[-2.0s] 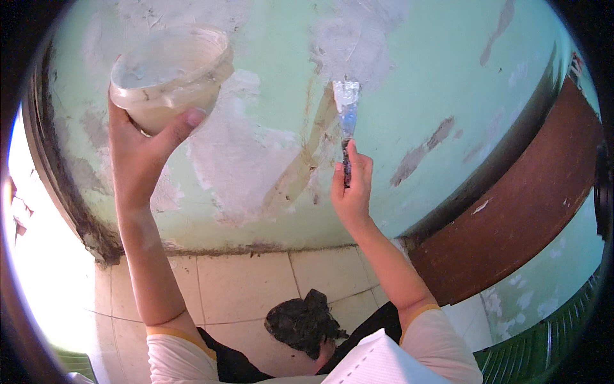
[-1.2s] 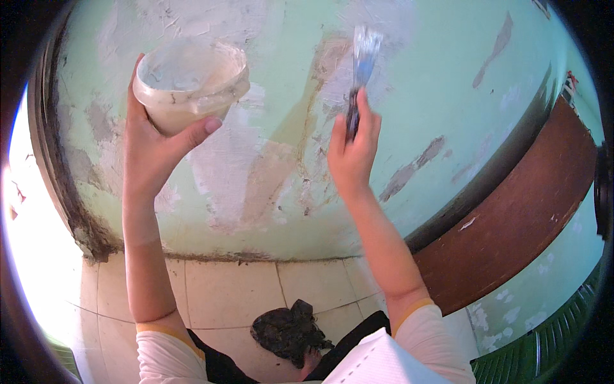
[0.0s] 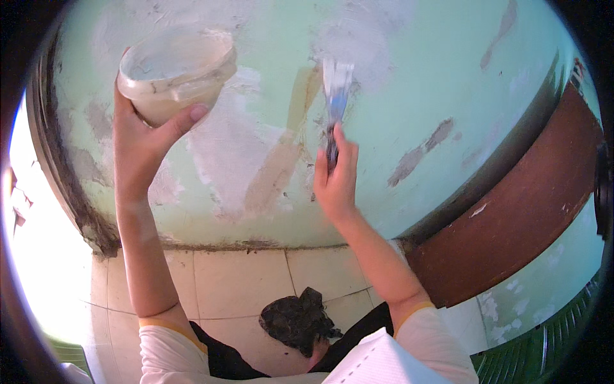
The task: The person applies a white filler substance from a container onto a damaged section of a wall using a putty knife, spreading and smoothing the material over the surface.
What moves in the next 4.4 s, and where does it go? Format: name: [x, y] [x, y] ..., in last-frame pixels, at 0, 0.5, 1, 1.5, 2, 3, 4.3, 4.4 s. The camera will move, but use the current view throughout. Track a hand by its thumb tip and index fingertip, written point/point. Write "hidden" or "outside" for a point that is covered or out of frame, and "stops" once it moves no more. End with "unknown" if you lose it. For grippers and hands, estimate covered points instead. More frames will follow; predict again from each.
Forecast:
translucent plastic filler tub: [177, 75] [191, 77] [197, 80] [198, 79] [207, 79] [262, 135] [269, 223] [270, 226]
black-handled putty knife: [335, 114] [340, 136] [371, 38] [388, 58] [370, 127] [386, 138] [318, 225] [317, 226]
left hand: [205, 108]/[146, 56] [217, 111]/[159, 55] [222, 118]/[160, 59] [223, 120]/[162, 59] [234, 120]/[172, 57] [286, 183]/[210, 110] [283, 246]/[223, 213] [284, 247]/[224, 214]
right hand: [322, 153]/[339, 125] [329, 166]/[346, 141] [364, 79]/[374, 50] [377, 95]/[393, 69] [365, 157]/[377, 135] [378, 164]/[391, 148] [328, 220]/[337, 221] [327, 221]/[336, 221]

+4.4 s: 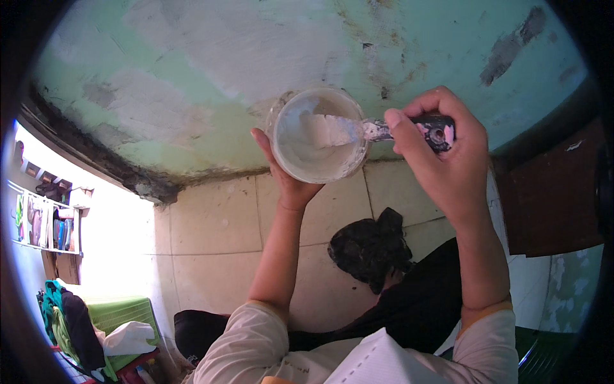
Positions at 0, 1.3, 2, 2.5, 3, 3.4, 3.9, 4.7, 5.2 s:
translucent plastic filler tub: [319, 135] [343, 125] [331, 108] [317, 97] [292, 92] [278, 95] [283, 90] [275, 84] [272, 80]
black-handled putty knife: [375, 130] [379, 107] [396, 89] [389, 73] [380, 71] [366, 67] [399, 46] [370, 54] [367, 57]
left hand: [343, 162]/[250, 131] [362, 156]/[285, 110] [355, 153]/[268, 85] [343, 149]/[268, 72] [328, 143]/[238, 71] [313, 141]/[240, 76] [320, 137]/[235, 74] [317, 128]/[224, 70] [310, 127]/[219, 70]
right hand: [390, 119]/[408, 120] [415, 80]/[415, 94] [446, 81]/[442, 92] [444, 80]/[432, 85] [437, 86]/[419, 87] [432, 84]/[413, 87] [452, 84]/[431, 86] [432, 93]/[396, 84] [421, 95]/[389, 88]

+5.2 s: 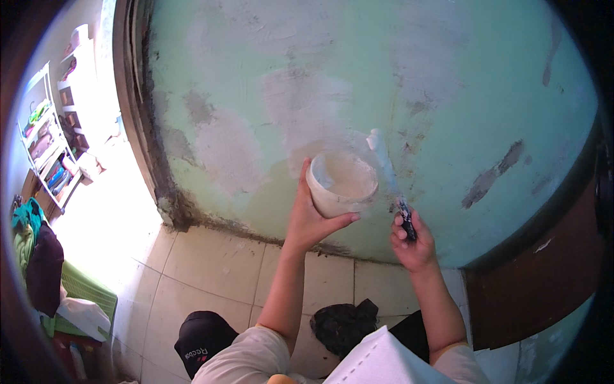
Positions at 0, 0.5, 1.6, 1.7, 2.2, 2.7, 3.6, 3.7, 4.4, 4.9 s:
translucent plastic filler tub: [342, 183] [346, 184] [271, 167] [248, 165] [214, 164] [218, 164] [217, 162] [212, 163] [202, 163] [202, 164]
black-handled putty knife: [393, 185] [392, 185] [371, 138] [357, 126] [338, 97] [340, 99] [347, 116] [352, 124] [361, 121] [366, 127]
left hand: [356, 218]/[307, 159] [355, 219]/[308, 157] [294, 194]/[239, 152] [275, 188]/[218, 153] [239, 187]/[192, 160] [245, 189]/[189, 156] [243, 189]/[192, 157] [237, 188]/[190, 158] [226, 187]/[182, 161] [227, 189]/[180, 164]
right hand: [417, 212]/[400, 206] [411, 214]/[394, 203] [392, 166]/[387, 158] [382, 151]/[375, 144] [362, 114]/[354, 117] [365, 116]/[357, 122] [368, 136]/[364, 146] [371, 144]/[368, 153] [378, 142]/[373, 153] [382, 146]/[377, 153]

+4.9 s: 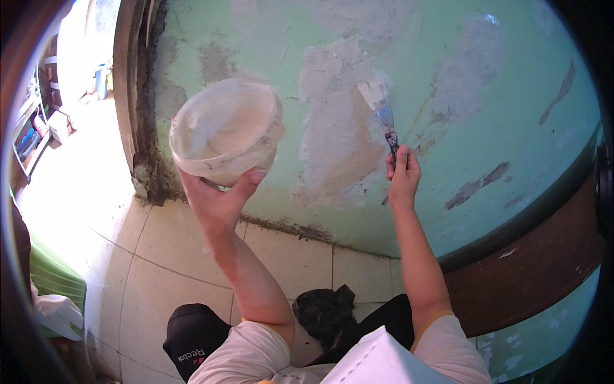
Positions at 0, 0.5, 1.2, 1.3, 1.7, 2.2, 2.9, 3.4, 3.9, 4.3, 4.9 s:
black-handled putty knife: [387, 123] [389, 122] [390, 116] [390, 115] [377, 122] [395, 117] [391, 125] [362, 93] [388, 117] [401, 149] [402, 133]
left hand: [262, 168]/[192, 128] [258, 167]/[194, 131] [262, 168]/[195, 128] [264, 168]/[196, 126] [266, 166]/[197, 121] [270, 170]/[196, 120] [264, 167]/[193, 121] [272, 168]/[198, 117] [262, 166]/[192, 121] [262, 168]/[191, 122] [257, 168]/[184, 122]
right hand: [399, 144]/[392, 149] [403, 141]/[395, 147] [405, 142]/[395, 150] [403, 137]/[393, 146] [396, 147]/[389, 152] [410, 139]/[403, 148] [406, 147]/[398, 155] [385, 117]/[376, 123] [405, 142]/[396, 150] [415, 172]/[406, 182] [412, 158]/[404, 160]

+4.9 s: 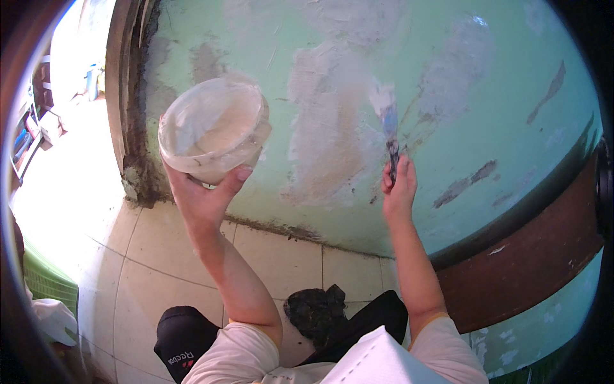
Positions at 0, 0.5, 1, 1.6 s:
black-handled putty knife: [390, 132] [386, 79] [397, 91] [399, 104]
left hand: [248, 166]/[177, 122] [256, 164]/[189, 120] [256, 160]/[194, 124] [256, 164]/[181, 119]
right hand: [400, 157]/[393, 160] [397, 106]/[398, 100] [406, 116]/[411, 115] [406, 129]/[412, 127]

